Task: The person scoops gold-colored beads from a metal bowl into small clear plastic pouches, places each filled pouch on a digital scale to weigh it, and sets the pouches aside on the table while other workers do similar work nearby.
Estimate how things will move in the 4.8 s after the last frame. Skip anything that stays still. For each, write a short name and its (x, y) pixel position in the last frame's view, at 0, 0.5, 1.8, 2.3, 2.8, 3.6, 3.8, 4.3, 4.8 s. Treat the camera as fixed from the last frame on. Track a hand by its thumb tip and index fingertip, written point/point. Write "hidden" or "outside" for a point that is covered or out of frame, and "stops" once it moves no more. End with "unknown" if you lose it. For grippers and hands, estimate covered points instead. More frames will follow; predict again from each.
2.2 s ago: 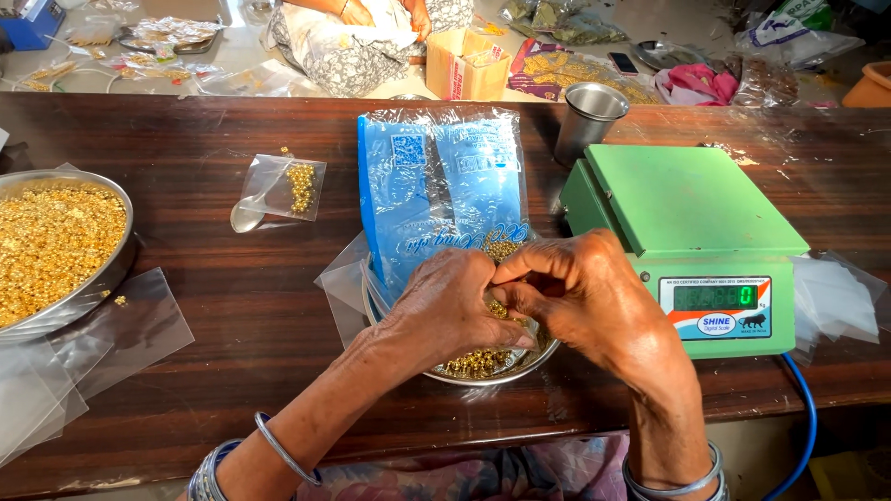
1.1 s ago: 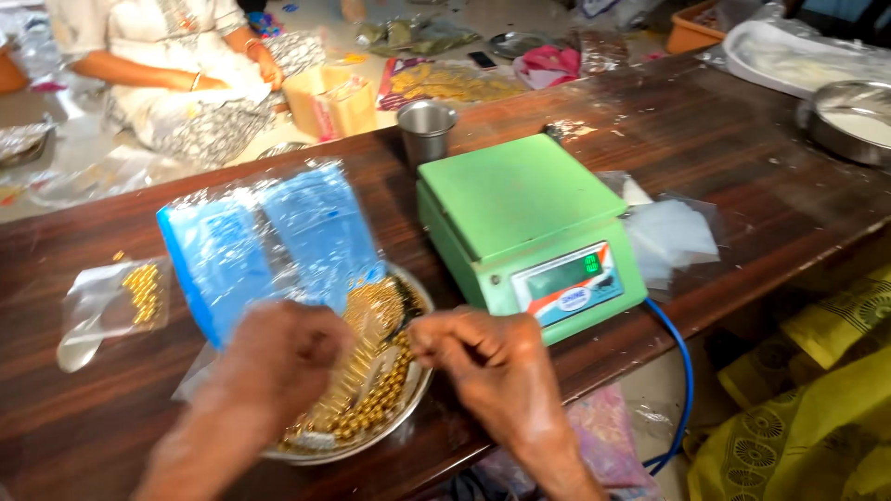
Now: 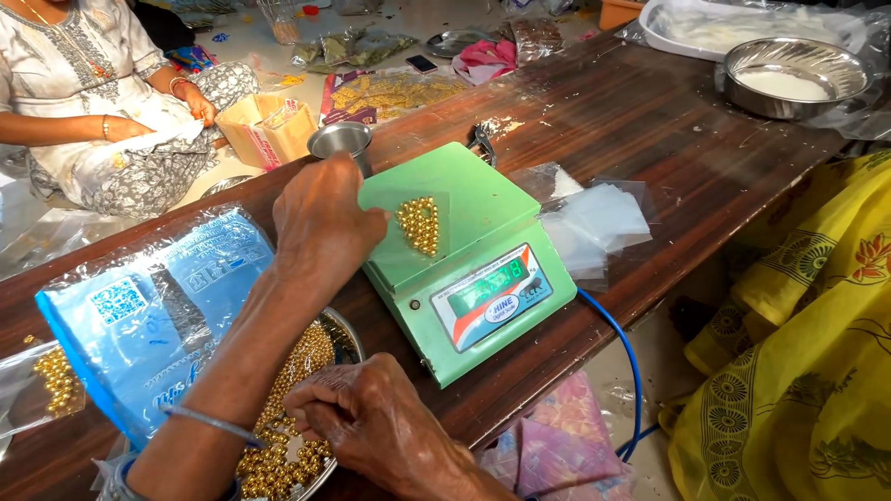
small clear plastic pouch of gold beads: (414, 224) (406, 226) (406, 226) (405, 227) (270, 281) (158, 467) (173, 468) (199, 420) (169, 454)
left hand: (377, 212)/(346, 197) (314, 229)/(275, 234) (347, 199)/(328, 250) (362, 241)/(336, 224) (238, 260)/(259, 217) (156, 480)/(122, 469) (151, 489)/(167, 461) (225, 469)/(202, 478) (245, 482)/(198, 469)
right hand: (305, 409)/(291, 399) (296, 413)/(287, 403) (293, 410)/(282, 404) (291, 408)/(282, 402) (285, 466)/(285, 432) (304, 423)/(296, 421) (294, 407)/(285, 399) (229, 393)/(219, 378) (167, 420)/(167, 398)

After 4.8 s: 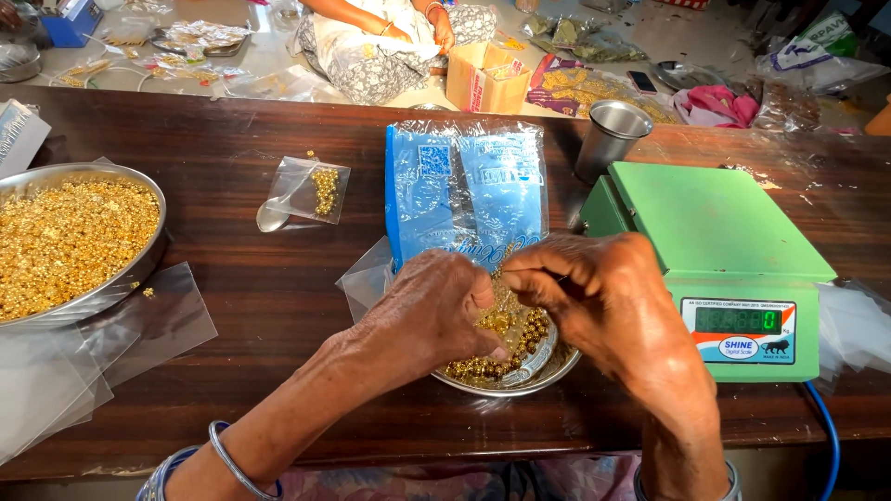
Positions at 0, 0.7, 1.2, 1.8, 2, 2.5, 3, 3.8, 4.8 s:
small clear plastic pouch of gold beads: (497, 303) (486, 306) (491, 300) (490, 303) (590, 210) (759, 207) (711, 222) (702, 221) (702, 221)
left hand: (508, 358)/(468, 326) (496, 350)/(448, 314) (506, 365)/(455, 302) (442, 276)/(466, 280) (539, 158)/(530, 187) (736, 162)/(749, 161) (675, 213)/(654, 213) (648, 212)/(604, 219) (653, 189)/(605, 227)
right hand: (514, 278)/(516, 262) (507, 364)/(509, 339) (546, 280)/(532, 274) (580, 318)/(582, 317) (565, 336)/(564, 337) (558, 345)/(559, 332) (550, 347)/(551, 330) (550, 346)/(551, 332) (543, 344)/(545, 331)

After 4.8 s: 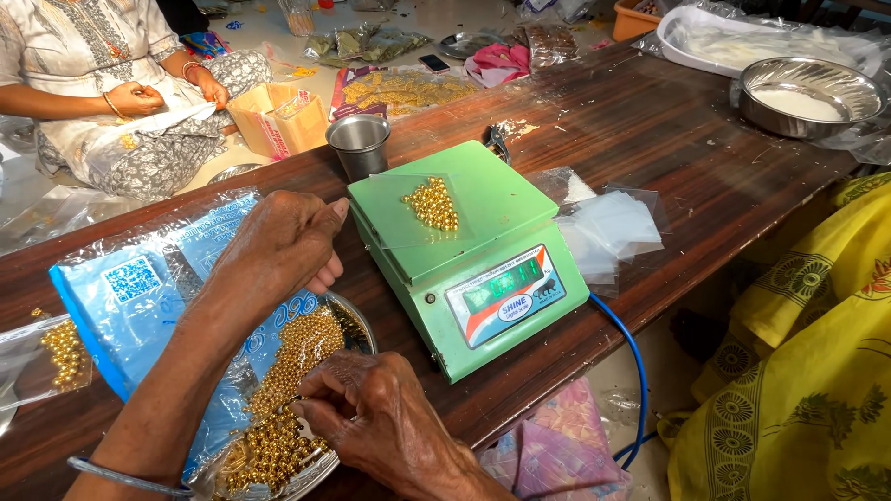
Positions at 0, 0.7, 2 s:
left hand: (347, 206)/(334, 256) (354, 186)/(334, 252) (387, 207)/(364, 265)
right hand: (304, 412)/(307, 394) (299, 395)/(314, 387) (304, 391)/(312, 377)

